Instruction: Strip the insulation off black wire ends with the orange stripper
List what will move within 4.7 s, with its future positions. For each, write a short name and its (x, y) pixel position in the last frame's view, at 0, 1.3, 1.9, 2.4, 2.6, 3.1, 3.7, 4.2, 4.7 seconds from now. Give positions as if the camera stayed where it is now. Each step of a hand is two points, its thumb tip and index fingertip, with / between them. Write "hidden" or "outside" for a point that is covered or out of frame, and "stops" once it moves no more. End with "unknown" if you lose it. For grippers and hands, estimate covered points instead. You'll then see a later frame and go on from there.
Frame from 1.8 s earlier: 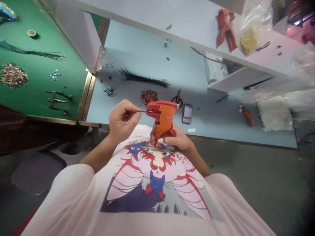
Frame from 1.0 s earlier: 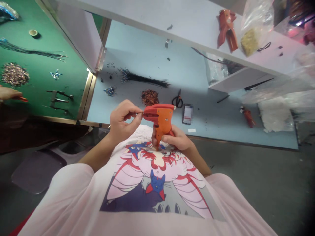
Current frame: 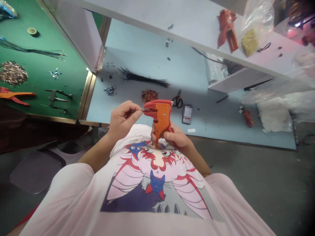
orange wire stripper: (162, 117) (148, 118) (148, 118) (148, 118) (148, 118) (148, 118) (148, 118) (149, 116) (167, 107)
thin black wire: (140, 110) (147, 112) (142, 113) (138, 107) (139, 107) (127, 106) (123, 94) (140, 98) (148, 102)
left hand: (141, 111)/(140, 114) (146, 114)/(148, 114) (139, 115)/(140, 116) (136, 109)/(137, 109) (136, 110)/(137, 110) (120, 105)/(121, 106) (122, 99)/(122, 100) (140, 102)/(139, 102) (147, 104)/(147, 103)
right hand: (163, 134)/(155, 131) (154, 115)/(153, 107) (156, 115)/(153, 116) (151, 108)/(147, 103) (149, 108)/(147, 108) (169, 105)/(167, 106) (153, 105)/(152, 106) (151, 122)/(152, 117) (167, 112)/(155, 115)

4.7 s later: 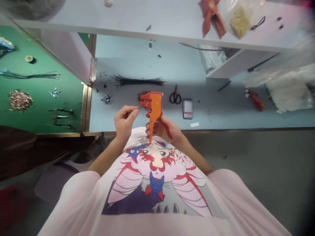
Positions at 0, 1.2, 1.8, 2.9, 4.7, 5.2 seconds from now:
orange wire stripper: (155, 111) (151, 117) (151, 114) (159, 100) (155, 114) (145, 119)
thin black wire: (138, 108) (145, 117) (145, 116) (137, 109) (136, 113) (133, 113)
left hand: (138, 110)/(138, 109) (147, 119)/(148, 117) (147, 117)/(148, 116) (136, 112)/(136, 109) (140, 113)/(141, 112) unknown
right hand: (160, 115)/(148, 119) (160, 115)/(148, 125) (159, 116)/(151, 124) (163, 105)/(157, 107) (157, 123)/(158, 119) (148, 126)/(149, 119)

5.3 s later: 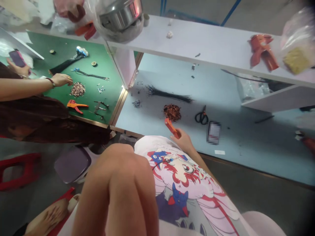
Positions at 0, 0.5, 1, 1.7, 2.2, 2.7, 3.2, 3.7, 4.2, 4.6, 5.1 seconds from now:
orange wire stripper: (172, 128) (177, 127) (183, 127) (186, 130) stops
right hand: (171, 136)/(173, 130) (175, 135)/(176, 131) (188, 135)/(179, 132) (190, 140)/(179, 135) (186, 142)/(178, 136) (184, 141)/(179, 138) (184, 141)/(179, 139) (181, 143)/(181, 142) (185, 147)/(179, 142) (184, 141)/(181, 142) (187, 145)/(180, 143)

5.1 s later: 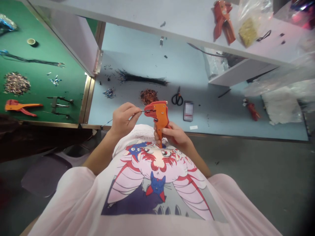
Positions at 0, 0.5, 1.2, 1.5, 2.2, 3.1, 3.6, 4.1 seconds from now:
orange wire stripper: (160, 117) (160, 116) (160, 118) (159, 118) (160, 117) (148, 120) stops
thin black wire: (137, 113) (139, 113) (139, 113) (138, 113) (139, 113) (135, 114) (143, 115) (120, 105)
left hand: (140, 113)/(142, 113) (141, 113)/(142, 115) (141, 113)/(142, 115) (140, 113)/(141, 116) (141, 114)/(141, 115) (135, 116)/(136, 116) (142, 117)/(143, 117) (118, 107)/(118, 108)
right hand: (161, 130)/(156, 129) (160, 128)/(156, 130) (161, 131)/(156, 131) (160, 131)/(156, 132) (160, 128)/(159, 131) (150, 122)/(150, 116) (149, 115)/(148, 116) (157, 108)/(154, 107)

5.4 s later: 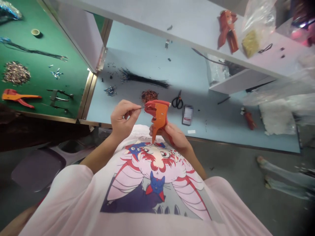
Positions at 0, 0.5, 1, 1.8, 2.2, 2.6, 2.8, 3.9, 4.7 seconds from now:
thin black wire: (140, 108) (140, 111) (140, 112) (140, 113) (142, 115) (140, 114) (140, 113) (141, 112) (134, 120)
left hand: (139, 110)/(140, 109) (142, 112)/(143, 112) (141, 113)/(143, 112) (142, 114)/(143, 114) (141, 115)/(144, 115) (141, 116)/(143, 115) (142, 115)/(143, 115) (140, 115)/(141, 115) (140, 119)/(136, 120)
right hand: (165, 125)/(154, 122) (166, 131)/(155, 125) (164, 132)/(155, 126) (160, 133)/(157, 132) (161, 135)/(158, 134) (162, 137)/(157, 133) (161, 136)/(157, 133) (160, 132)/(157, 132) (160, 136)/(156, 134)

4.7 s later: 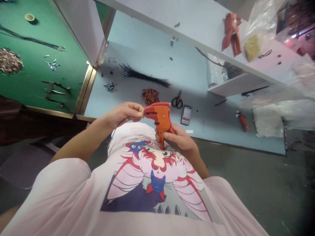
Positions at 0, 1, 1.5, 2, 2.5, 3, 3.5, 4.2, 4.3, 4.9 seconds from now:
orange wire stripper: (162, 118) (160, 117) (160, 116) (161, 119) (160, 120) (159, 114) (161, 117) (163, 116) (164, 113) (147, 118)
thin black wire: (138, 117) (136, 115) (140, 111) (129, 124) (125, 123) (141, 106) (140, 111) (141, 109) (138, 108) (139, 112)
left hand: (143, 116)/(139, 117) (142, 113)/(136, 114) (142, 111)/(142, 112) (142, 119)/(141, 120) (139, 120)/(138, 121) (137, 107)/(140, 111) (143, 112)/(143, 116) (140, 110)/(139, 111) (137, 108)/(137, 108) (138, 112)/(140, 114)
right hand: (163, 134)/(159, 132) (160, 130)/(156, 132) (161, 129)/(157, 131) (163, 134)/(159, 135) (161, 134)/(159, 138) (157, 125)/(156, 129) (161, 130)/(157, 130) (167, 132)/(158, 128) (164, 124)/(158, 120) (149, 119)/(151, 112)

